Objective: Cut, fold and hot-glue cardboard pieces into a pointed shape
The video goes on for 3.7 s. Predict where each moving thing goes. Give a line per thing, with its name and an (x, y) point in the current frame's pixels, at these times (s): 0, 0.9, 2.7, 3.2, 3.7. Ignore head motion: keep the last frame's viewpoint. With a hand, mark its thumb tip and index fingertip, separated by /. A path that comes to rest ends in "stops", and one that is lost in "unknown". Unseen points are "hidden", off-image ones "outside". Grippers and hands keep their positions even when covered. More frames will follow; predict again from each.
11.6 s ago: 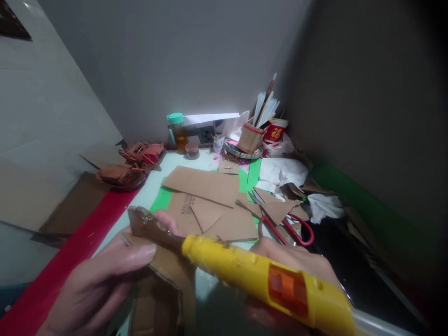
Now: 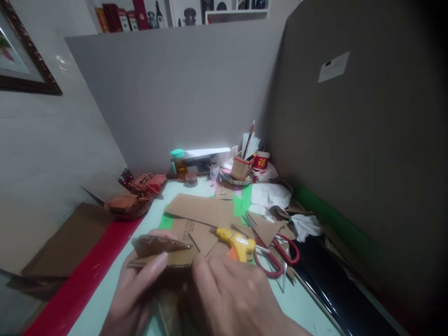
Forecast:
folded pointed cardboard piece: (171, 278) (198, 303) (202, 328) outside outside
right hand: (192, 284)/(194, 263) (231, 280)/(216, 315) (224, 292)/(240, 335) (227, 303)/(213, 298) (229, 289)/(215, 297)

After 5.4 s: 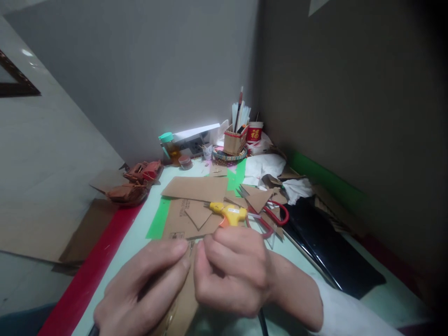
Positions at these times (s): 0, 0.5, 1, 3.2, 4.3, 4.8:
folded pointed cardboard piece: (182, 297) (182, 295) (171, 314) (198, 269) hidden (205, 286)
right hand: (198, 257)/(195, 267) (199, 255)/(196, 270) (207, 267)/(197, 271) unknown

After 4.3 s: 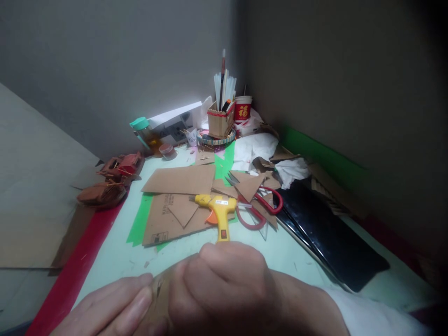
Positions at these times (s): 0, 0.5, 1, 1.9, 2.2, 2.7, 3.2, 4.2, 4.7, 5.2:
folded pointed cardboard piece: hidden (168, 335) outside (178, 316) (172, 317) (149, 324) (160, 300) (163, 300) (163, 303) (145, 317)

